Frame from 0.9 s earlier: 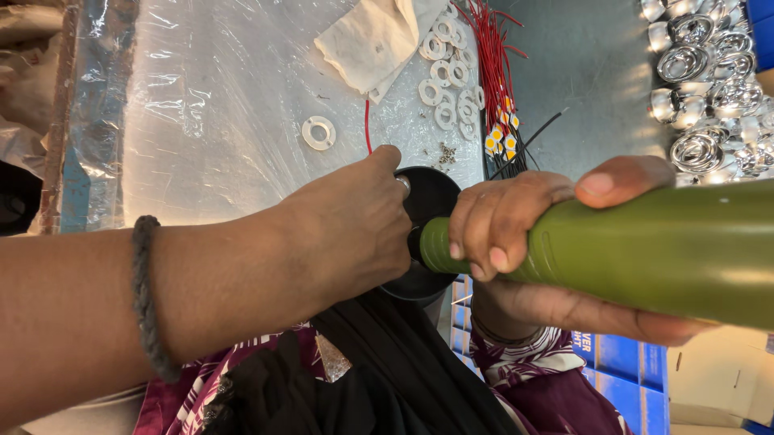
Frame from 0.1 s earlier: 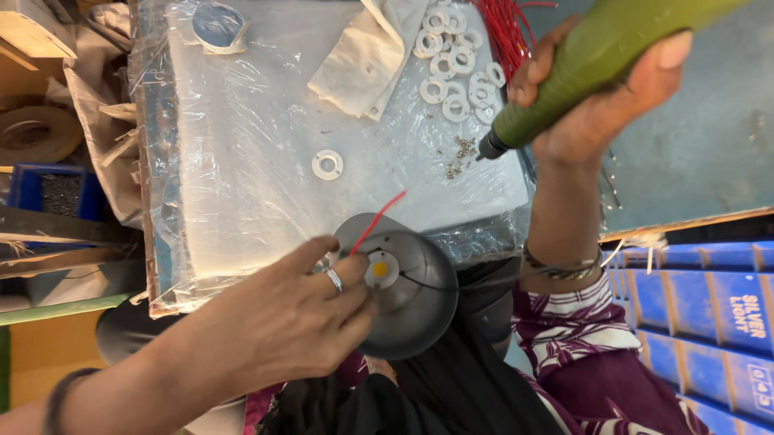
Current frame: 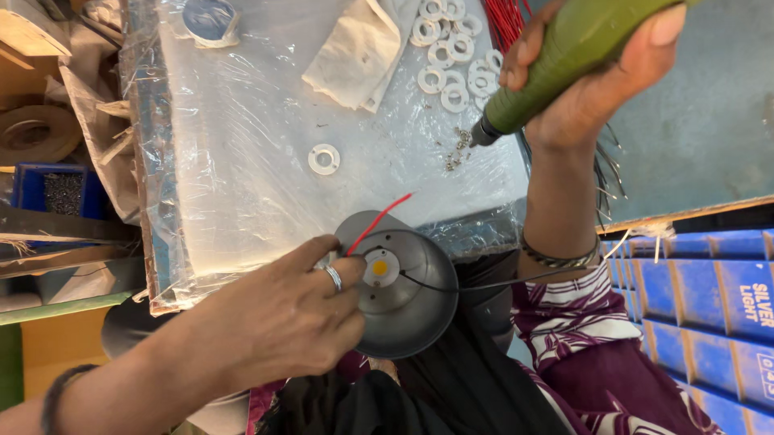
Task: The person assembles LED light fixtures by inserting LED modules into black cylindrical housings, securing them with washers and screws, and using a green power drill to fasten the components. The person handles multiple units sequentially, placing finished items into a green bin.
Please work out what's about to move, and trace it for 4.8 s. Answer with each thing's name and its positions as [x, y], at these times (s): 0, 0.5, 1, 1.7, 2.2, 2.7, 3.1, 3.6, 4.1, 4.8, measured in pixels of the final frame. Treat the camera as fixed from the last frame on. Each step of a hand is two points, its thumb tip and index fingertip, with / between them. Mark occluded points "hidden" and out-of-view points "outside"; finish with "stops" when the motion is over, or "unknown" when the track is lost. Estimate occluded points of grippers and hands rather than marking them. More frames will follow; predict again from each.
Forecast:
green power drill: [568, 54] [545, 30] [507, 16] [686, 100] [633, 100] [575, 87] [566, 79] [577, 104] [549, 78] [612, 90]
black cylindrical housing with LED module: [397, 286] [386, 259] [370, 249] [393, 235] [399, 231] [404, 229] [409, 226] [410, 224] [411, 218] [390, 212]
left hand: [324, 329]/[324, 312] [313, 307]/[325, 290] [320, 303]/[340, 272] [362, 343]/[346, 267] [357, 350]/[323, 283] [355, 352]/[329, 281] [356, 353]/[336, 278] [357, 347]/[338, 279] [363, 355]/[341, 277] [423, 278]/[351, 191]
right hand: [681, 45]/[549, 42] [609, 39]/outside [538, 49]/outside outside/[753, 83] outside/[617, 40] outside/[533, 18] outside/[524, 46] outside/[546, 40] [699, 108]/[469, 67] outside

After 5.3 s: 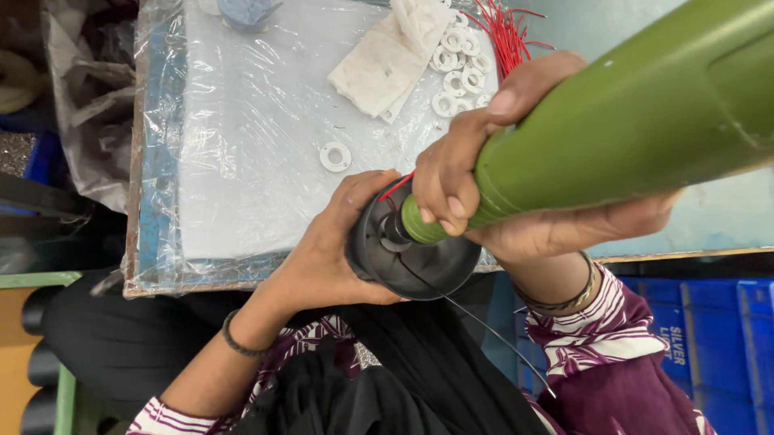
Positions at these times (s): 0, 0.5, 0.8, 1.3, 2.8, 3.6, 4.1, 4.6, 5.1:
green power drill: [605, 133] [588, 189] [575, 125] [626, 49] hidden hidden hidden outside outside
black cylindrical housing with LED module: [411, 239] [403, 239] [400, 240] [387, 269] [374, 253] [379, 255] [380, 243] [395, 232] [394, 231]
left hand: [407, 296]/[394, 176] [404, 296]/[389, 172] [395, 297]/[380, 174] [410, 290]/[330, 249] [399, 277]/[343, 235] [403, 281]/[360, 238] [396, 283]/[352, 224] [414, 269]/[377, 212] [418, 269]/[382, 210]
right hand: [731, 183]/[518, 110] [660, 247]/[471, 164] [643, 212]/[454, 139] [659, 137]/[694, 97] [385, 261]/[388, 252] [392, 258]/[390, 238] [373, 254]/[376, 246] [387, 262]/[389, 242] [381, 244]/[391, 239]

